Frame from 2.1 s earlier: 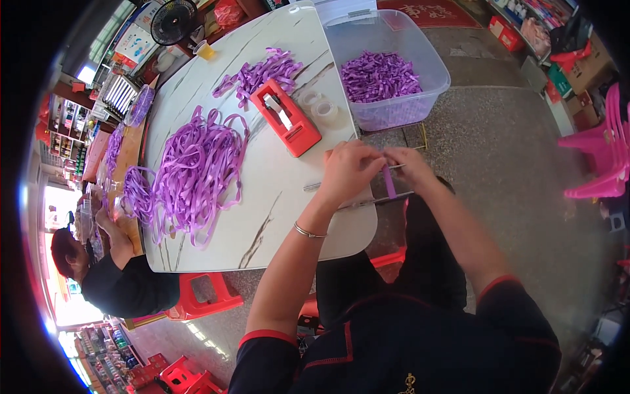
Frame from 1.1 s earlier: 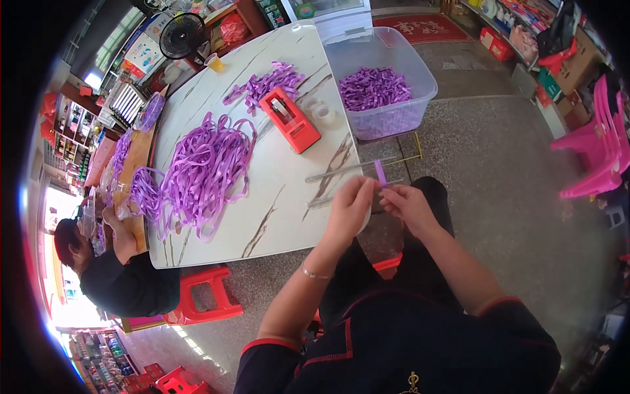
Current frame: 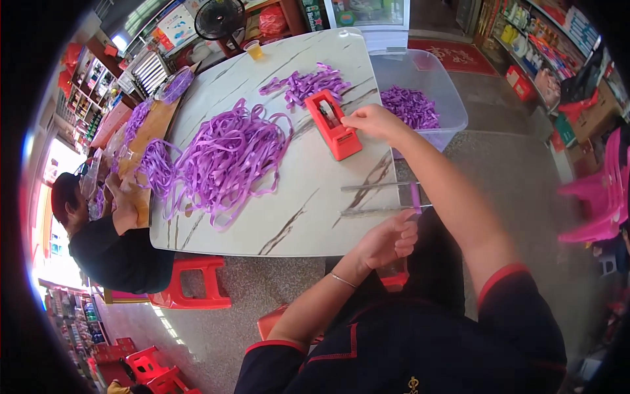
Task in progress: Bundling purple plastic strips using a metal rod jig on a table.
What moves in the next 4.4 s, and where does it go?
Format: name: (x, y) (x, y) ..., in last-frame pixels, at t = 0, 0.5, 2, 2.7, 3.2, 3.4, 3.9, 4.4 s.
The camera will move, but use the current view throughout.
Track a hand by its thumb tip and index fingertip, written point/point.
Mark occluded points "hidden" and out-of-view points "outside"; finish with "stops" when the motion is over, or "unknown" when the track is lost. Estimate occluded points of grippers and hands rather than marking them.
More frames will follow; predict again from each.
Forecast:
right hand: (343, 122)/(345, 127) (343, 134)/(345, 139) (416, 196)/(420, 194) (413, 196)/(420, 195) (416, 197)/(426, 190) (418, 194)/(433, 186) (409, 192)/(398, 192) (407, 198)/(398, 198)

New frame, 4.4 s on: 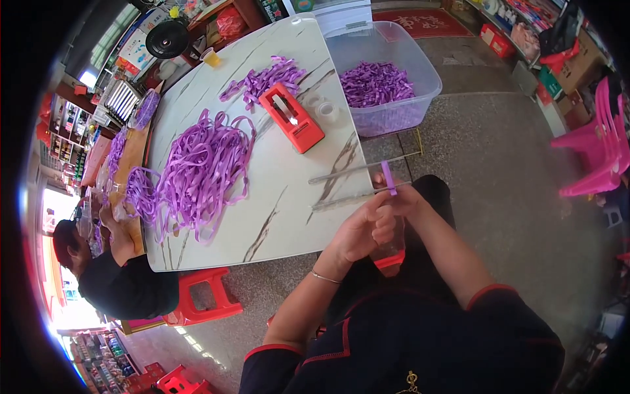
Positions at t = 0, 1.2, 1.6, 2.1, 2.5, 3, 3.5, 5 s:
purple plastic strip: (388, 177) (388, 177) (388, 178) (387, 178) (388, 178) (388, 178) (388, 177) (417, 210)
left hand: (380, 211)/(397, 192) (381, 214)/(395, 191) (381, 214)/(396, 191) (379, 213)/(396, 191) (380, 211)/(396, 190) (382, 213)/(396, 192) (381, 211)/(397, 190) (393, 218)/(397, 202)
right hand: (385, 179)/(375, 180) (396, 171)/(393, 175) (395, 175)/(389, 181) (382, 179)/(372, 186) (401, 164)/(400, 176) (392, 173)/(397, 175) (379, 181)/(370, 183) (422, 220)/(418, 196)

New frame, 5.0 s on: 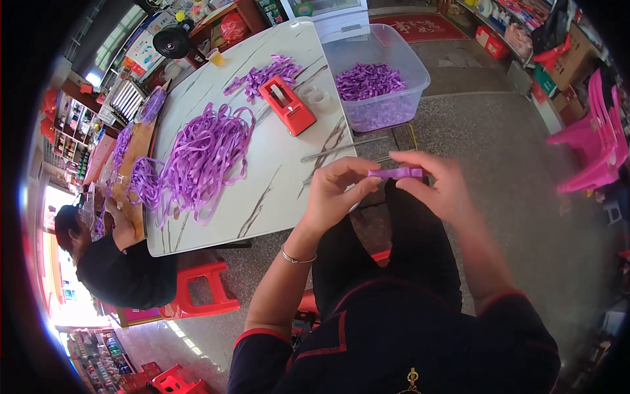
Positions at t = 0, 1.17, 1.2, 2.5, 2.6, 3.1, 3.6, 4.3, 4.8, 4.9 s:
left hand: (373, 182)/(376, 167) (282, 192)/(283, 194) (283, 188)/(284, 190) (293, 181)/(293, 186) (296, 179)/(297, 183) (292, 184)/(292, 188) stops
right hand: (402, 183)/(395, 160) (374, 240)/(375, 254) (378, 240)/(377, 251) (366, 230)/(364, 228) (368, 237)/(367, 238) (368, 233)/(366, 230) (372, 241)/(372, 237) (378, 238)/(380, 237) (371, 236)/(373, 235) (376, 230)/(381, 231)

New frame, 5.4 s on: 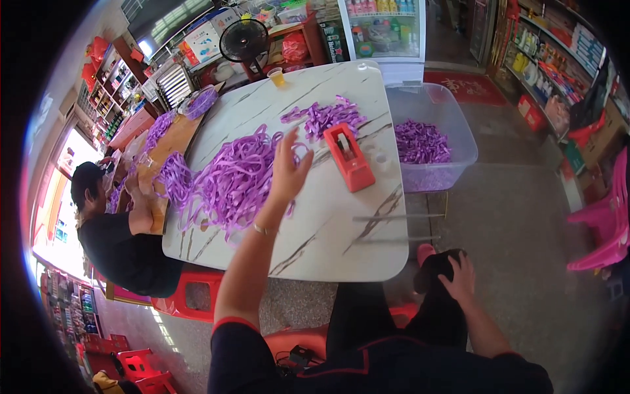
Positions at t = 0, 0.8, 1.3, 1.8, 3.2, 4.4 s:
purple plastic strip: hidden hidden hidden hidden (322, 209) (329, 256)
left hand: (309, 155)/(293, 134) (327, 90)/(315, 85) (331, 149)/(325, 112) (301, 162)/(295, 164) (320, 227)/(310, 209) (385, 302)/(388, 295)
right hand: (441, 278)/(451, 257) (436, 265)/(441, 250) (435, 266)/(440, 253) (431, 265)/(433, 251) (440, 267)/(442, 256) (361, 250)/(347, 245)

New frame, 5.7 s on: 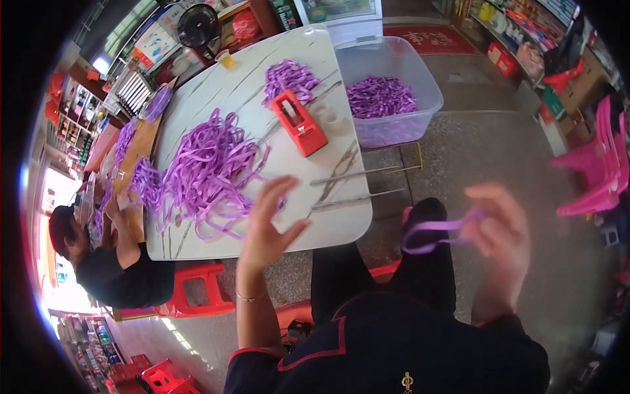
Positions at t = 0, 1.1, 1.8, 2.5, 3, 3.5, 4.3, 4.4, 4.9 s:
purple plastic strip: (438, 232) (421, 226) (414, 204) (408, 201) (417, 226) (403, 239) (411, 187) (404, 177) (383, 191)
left hand: (299, 216)/(291, 180) (405, 220)/(417, 214) (421, 199)/(423, 202) (364, 173)/(373, 184) (374, 225)/(375, 235) (396, 237)/(395, 246) (366, 161)/(365, 160) (368, 157)/(366, 156) (378, 163)/(375, 161)
right hand: (483, 223)/(469, 190) (427, 216)/(421, 206) (444, 201)/(439, 190) (446, 249)/(446, 243) (467, 226)/(470, 219) (413, 239)/(412, 239) (416, 176)/(409, 181) (406, 174)/(400, 177) (388, 183)/(382, 184)

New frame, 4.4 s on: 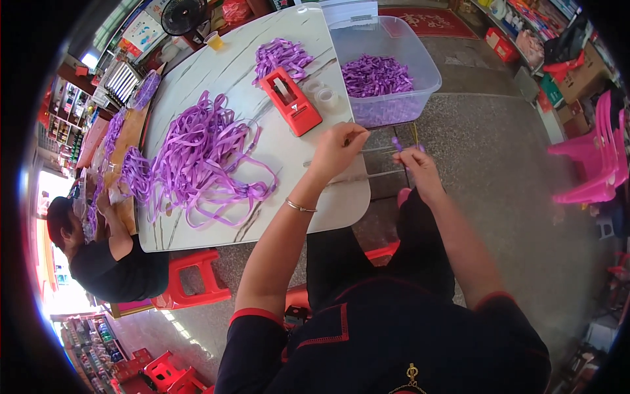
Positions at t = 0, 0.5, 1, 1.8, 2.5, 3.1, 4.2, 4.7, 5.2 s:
purple plastic strip: (402, 158) (380, 172) (380, 176) (397, 228) (403, 231) (372, 102) (388, 194) (386, 177) (376, 148)
left hand: (364, 137)/(362, 136) (374, 144)/(371, 141) (378, 148)/(370, 147) (375, 145)/(365, 140) (376, 145)/(366, 142) (373, 151)/(369, 151) (380, 167)/(372, 153) (379, 167)/(372, 154) (369, 150)/(364, 138)
right hand: (403, 155)/(397, 158) (385, 164)/(378, 165) (388, 199)/(383, 200) (405, 308)/(406, 303) (421, 315)/(417, 308) (368, 35)/(348, 41) (402, 241)/(397, 240) (405, 197)/(393, 189) (374, 114)/(372, 126)

